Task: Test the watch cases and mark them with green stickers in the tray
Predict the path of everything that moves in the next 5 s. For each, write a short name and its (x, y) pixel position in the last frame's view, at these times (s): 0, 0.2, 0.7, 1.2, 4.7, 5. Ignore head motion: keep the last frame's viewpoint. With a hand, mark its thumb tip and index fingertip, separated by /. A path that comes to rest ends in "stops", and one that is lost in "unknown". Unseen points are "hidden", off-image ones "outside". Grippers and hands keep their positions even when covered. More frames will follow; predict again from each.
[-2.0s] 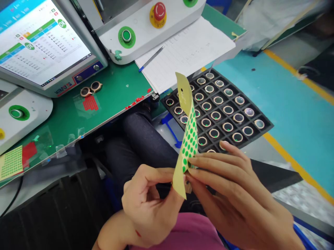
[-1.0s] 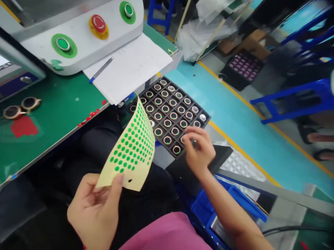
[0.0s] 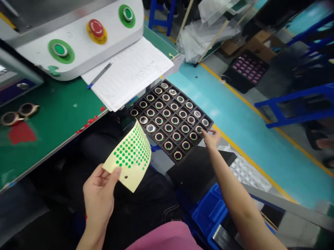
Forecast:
yellow sheet of green dot stickers: (130, 154) (136, 158) (132, 182) (133, 174) (113, 86) (113, 86)
rose-gold watch case: hidden hidden hidden hidden (133, 63) (124, 69)
left hand: (120, 164)/(118, 163) (121, 172)/(120, 178) (115, 209)/(108, 213) (112, 220)/(110, 223) unknown
right hand: (204, 125)/(207, 126) (183, 137)/(189, 135) (123, 202)/(117, 212) (121, 213)/(113, 226) (118, 63)/(118, 57) (96, 72)/(97, 70)

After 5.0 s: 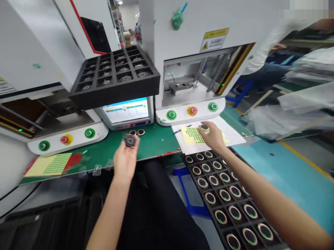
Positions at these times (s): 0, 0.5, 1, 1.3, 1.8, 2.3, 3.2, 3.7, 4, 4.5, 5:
rose-gold watch case: (130, 141) (139, 199) (138, 208) (137, 203) (150, 200) (189, 138) (186, 142) stops
rose-gold watch case: (204, 127) (204, 129) (204, 129) (204, 129) (204, 129) (204, 129) (173, 201) (154, 213) (156, 217) (154, 210) (160, 200)
left hand: (123, 139)/(126, 138) (139, 200)/(143, 194) (135, 212)/(140, 202) (136, 207)/(140, 198) (146, 203)/(150, 192) (187, 139)/(189, 137) (172, 196)/(172, 194) (155, 218)/(152, 212) (153, 221)/(152, 215) (151, 215)/(150, 210) (157, 202)/(157, 199)
right hand: (197, 129)/(196, 128) (149, 202)/(154, 207) (143, 209)/(147, 218) (146, 205)/(142, 204) (162, 202)/(158, 208) (207, 128)/(214, 121) (176, 210)/(185, 179) (168, 216)/(166, 208) (167, 219)/(159, 211) (167, 213)/(160, 204) (173, 203)/(172, 195)

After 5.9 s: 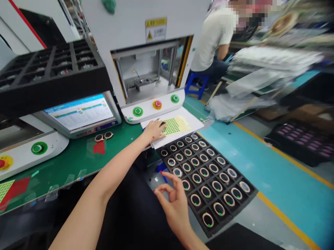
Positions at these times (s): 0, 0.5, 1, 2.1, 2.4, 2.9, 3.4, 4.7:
rose-gold watch case: (163, 124) (160, 134) stops
left hand: (164, 134)/(165, 127) (126, 200)/(131, 200) unknown
right hand: (158, 189)/(165, 175) (139, 217)/(151, 198) (123, 210)/(130, 194) (123, 209)/(129, 196) (120, 209)/(128, 196) outside (85, 246)/outside outside/(93, 243)

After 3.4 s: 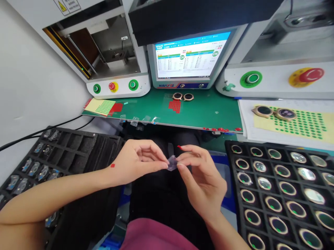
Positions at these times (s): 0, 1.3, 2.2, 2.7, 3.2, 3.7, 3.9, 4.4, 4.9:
clear protective film: (172, 163) hidden (221, 195) (220, 193) (217, 185) (216, 189) (217, 190) (206, 171) (193, 158)
left hand: (169, 168)/(165, 162) (207, 185)/(218, 198) (214, 191)/(211, 190) (210, 183)/(210, 187) (208, 180)/(201, 183) (215, 193)/(219, 183) (211, 188)/(213, 190) (207, 172)/(208, 171) (192, 155)/(195, 159)
right hand: (179, 164)/(180, 168) (203, 181)/(206, 170) (212, 185)/(221, 196) (212, 180)/(221, 192) (212, 178)/(223, 190) (216, 183)/(227, 196) (213, 184)/(224, 196) (202, 171)/(212, 179) (188, 158)/(195, 165)

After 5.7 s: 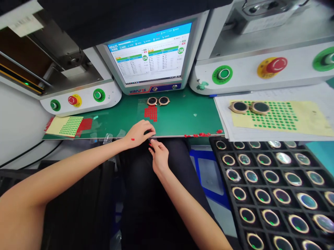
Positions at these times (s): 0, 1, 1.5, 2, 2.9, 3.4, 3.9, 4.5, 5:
left hand: (154, 133)/(153, 135) outside outside outside (138, 134)/(140, 134) (168, 140)/(168, 137) (164, 181)/(166, 178) outside outside
right hand: (151, 139)/(152, 143) (139, 164)/(145, 157) (139, 164)/(144, 158) (139, 163)/(144, 158) (161, 158)/(161, 158) (193, 137)/(188, 134) (184, 144)/(174, 136) (144, 189)/(149, 180) (143, 188)/(147, 180)

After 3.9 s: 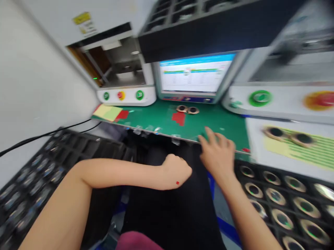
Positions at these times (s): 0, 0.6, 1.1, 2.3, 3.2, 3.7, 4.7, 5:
rose-gold watch case: hidden (58, 140) (58, 138) (277, 226) (256, 227) (261, 232) (254, 228) (255, 242)
left hand: (179, 171)/(181, 171) (67, 139)/(65, 139) (68, 135)/(63, 140) outside outside/(296, 217) outside/(309, 228) outside/(323, 237) outside/(308, 246)
right hand: (206, 147)/(198, 138) (160, 173)/(163, 170) (159, 172)/(162, 169) (274, 230)/(315, 233) outside outside/(309, 247) outside/(278, 228) outside/(246, 206)

